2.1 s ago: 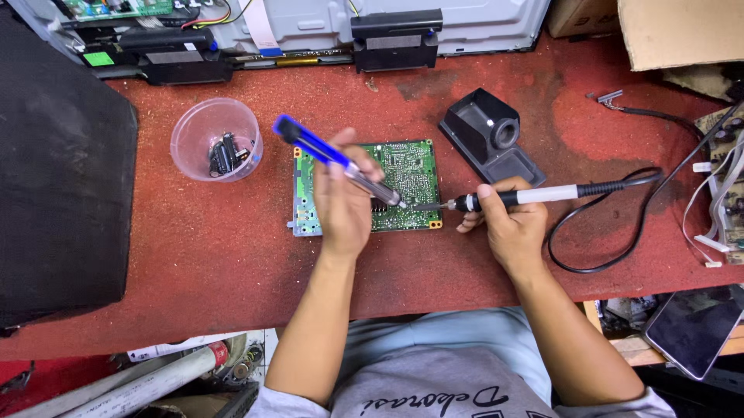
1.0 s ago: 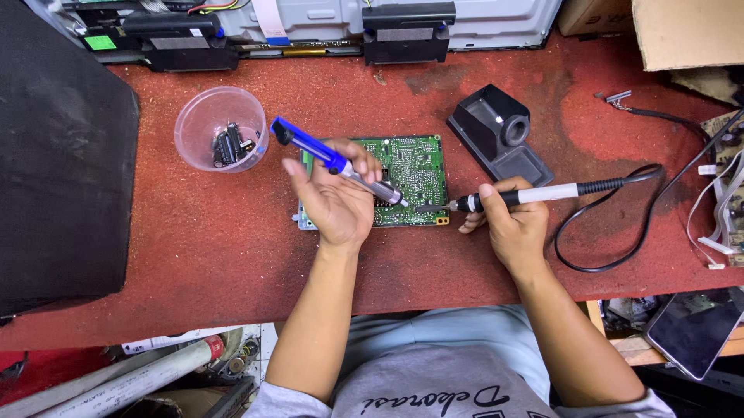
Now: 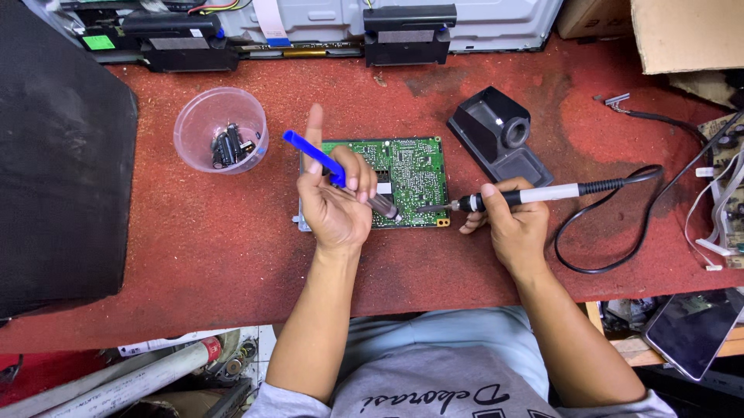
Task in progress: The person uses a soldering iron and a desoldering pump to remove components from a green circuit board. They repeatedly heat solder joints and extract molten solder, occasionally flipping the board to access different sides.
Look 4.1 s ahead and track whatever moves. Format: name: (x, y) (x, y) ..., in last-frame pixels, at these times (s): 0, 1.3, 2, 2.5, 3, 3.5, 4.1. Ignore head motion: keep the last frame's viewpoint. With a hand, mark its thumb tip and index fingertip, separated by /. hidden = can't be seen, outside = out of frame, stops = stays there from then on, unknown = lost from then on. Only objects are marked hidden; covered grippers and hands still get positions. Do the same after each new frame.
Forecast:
black and white soldering iron: (521, 196) (521, 197) (513, 231) (516, 230) (518, 229) (521, 209) (520, 192)
left hand: (319, 159)/(316, 107) (304, 156)/(333, 134) (305, 156)/(333, 140) (304, 155)/(332, 140) (305, 155)/(332, 143) stops
right hand: (485, 186)/(485, 193) (488, 187)/(486, 192) (469, 216)/(473, 216) (468, 217)/(472, 217) (471, 216)/(474, 215) (484, 196)/(485, 202) (490, 180)/(489, 191)

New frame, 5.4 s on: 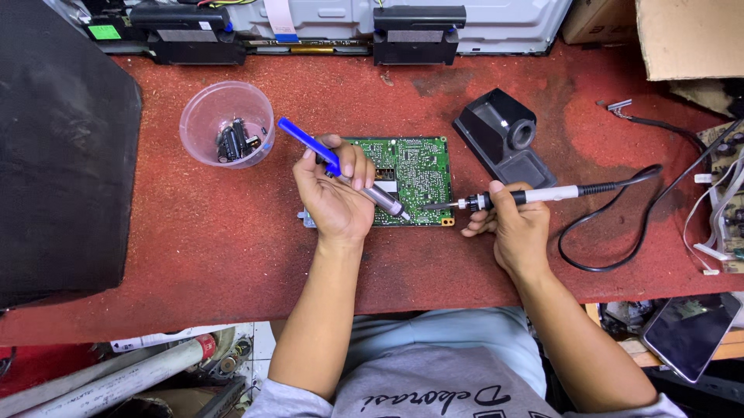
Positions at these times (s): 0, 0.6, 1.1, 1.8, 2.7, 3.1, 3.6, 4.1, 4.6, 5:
black and white soldering iron: (525, 196) (527, 198) (527, 197) (525, 196) (527, 198) (525, 196) (513, 251) (511, 253) (513, 249) (525, 227)
right hand: (496, 184)/(493, 194) (497, 186)/(495, 193) (497, 185)/(494, 194) (495, 184)/(493, 193) (497, 186)/(496, 194) (497, 186)/(494, 193) (469, 238)/(482, 228) (473, 236)/(482, 228) (474, 232)/(483, 226) (478, 215)/(478, 215)

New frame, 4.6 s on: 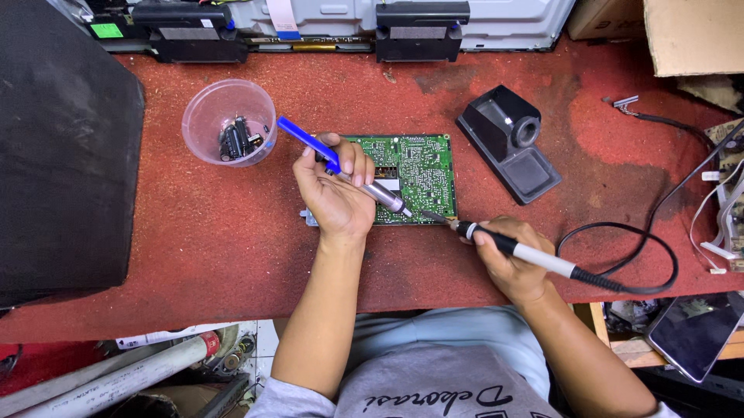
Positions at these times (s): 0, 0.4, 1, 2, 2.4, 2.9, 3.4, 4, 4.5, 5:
black and white soldering iron: (516, 248) (528, 227) (531, 201) (529, 192) stops
left hand: (309, 148)/(334, 139) (312, 148)/(336, 138) (314, 147)/(338, 139) (287, 153)/(339, 145) stops
right hand: (478, 231)/(486, 225) (481, 214)/(481, 215) (501, 189)/(499, 194) (498, 181)/(496, 191) stops

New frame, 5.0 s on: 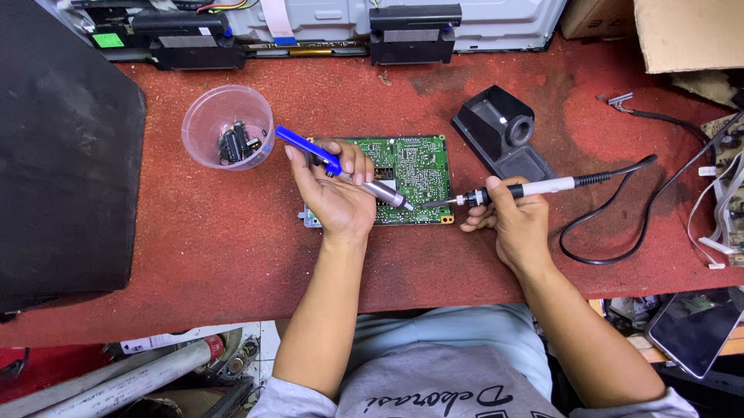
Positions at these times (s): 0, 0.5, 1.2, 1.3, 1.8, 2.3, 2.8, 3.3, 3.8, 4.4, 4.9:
blue and silver desoldering pump: (344, 171) (344, 172) (349, 170) (352, 171) (381, 169) (414, 164) (343, 156) stops
black and white soldering iron: (523, 189) (524, 191) (525, 191) (524, 191) (541, 196) (551, 201) (524, 199) (525, 199) (524, 199) stops
left hand: (286, 151)/(334, 150) (287, 150)/(333, 149) (296, 151)/(344, 151) (301, 151)/(346, 149) (362, 153)/(391, 149) (430, 169)/(432, 139) (313, 143)/(326, 116) (313, 144)/(328, 118) stops
right hand: (492, 178)/(489, 189) (494, 179)/(490, 189) (494, 179)/(491, 189) (495, 180)/(492, 189) (513, 180)/(508, 189) (522, 186)/(519, 192) (490, 191)/(491, 192) (491, 190)/(492, 193) stops

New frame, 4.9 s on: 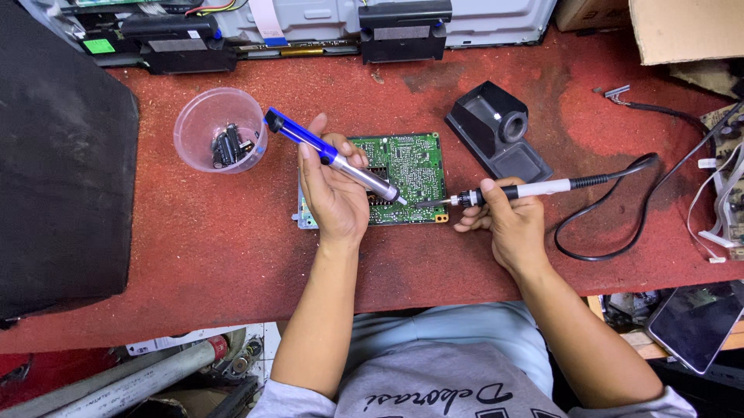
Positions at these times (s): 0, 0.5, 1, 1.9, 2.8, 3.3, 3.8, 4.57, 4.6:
blue and silver desoldering pump: (336, 160) (338, 159) (327, 184) stops
black and white soldering iron: (517, 190) (517, 191) (526, 205) (518, 217) (521, 211) stops
left hand: (305, 147)/(320, 120) (302, 145)/(326, 121) (252, 174)/(320, 186) (248, 173)/(315, 187) (249, 173)/(312, 185) (249, 174)/(312, 185) (249, 174)/(312, 185) (255, 171)/(313, 183) (256, 170)/(313, 183)
right hand: (486, 182)/(483, 189) (485, 183)/(483, 189) (496, 191)/(492, 198) (489, 203)/(487, 204) (490, 197)/(488, 199) stops

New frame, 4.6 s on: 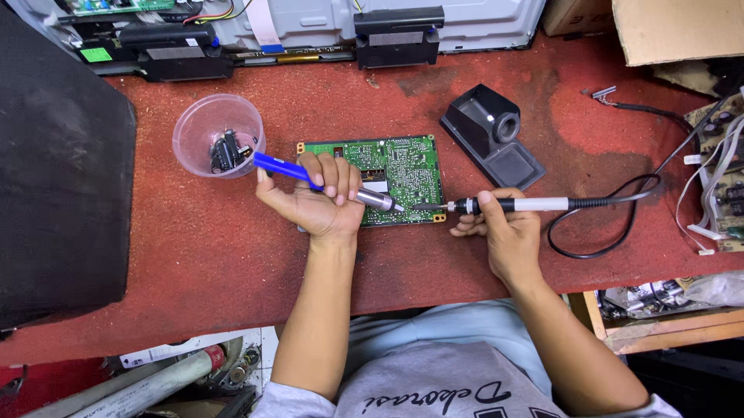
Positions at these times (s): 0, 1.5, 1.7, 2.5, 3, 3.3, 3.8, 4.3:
blue and silver desoldering pump: (329, 183) (342, 171) (342, 170) (344, 171) stops
left hand: (258, 173)/(314, 184) (309, 156)/(321, 117) (308, 157)/(323, 121) (310, 156)/(327, 126) (318, 155)/(336, 127) stops

